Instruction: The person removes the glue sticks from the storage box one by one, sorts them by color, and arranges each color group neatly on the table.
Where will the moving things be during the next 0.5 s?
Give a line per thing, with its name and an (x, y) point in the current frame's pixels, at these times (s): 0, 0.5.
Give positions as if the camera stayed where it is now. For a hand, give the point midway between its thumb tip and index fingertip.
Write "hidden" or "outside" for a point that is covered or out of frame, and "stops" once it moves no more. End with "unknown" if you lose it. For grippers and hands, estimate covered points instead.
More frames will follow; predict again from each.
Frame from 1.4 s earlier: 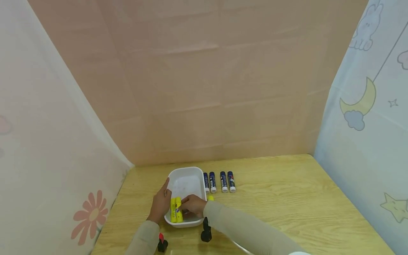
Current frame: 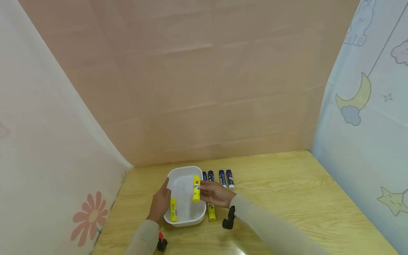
yellow glue stick: (196, 188) (218, 194)
right hand: (200, 187) (222, 191)

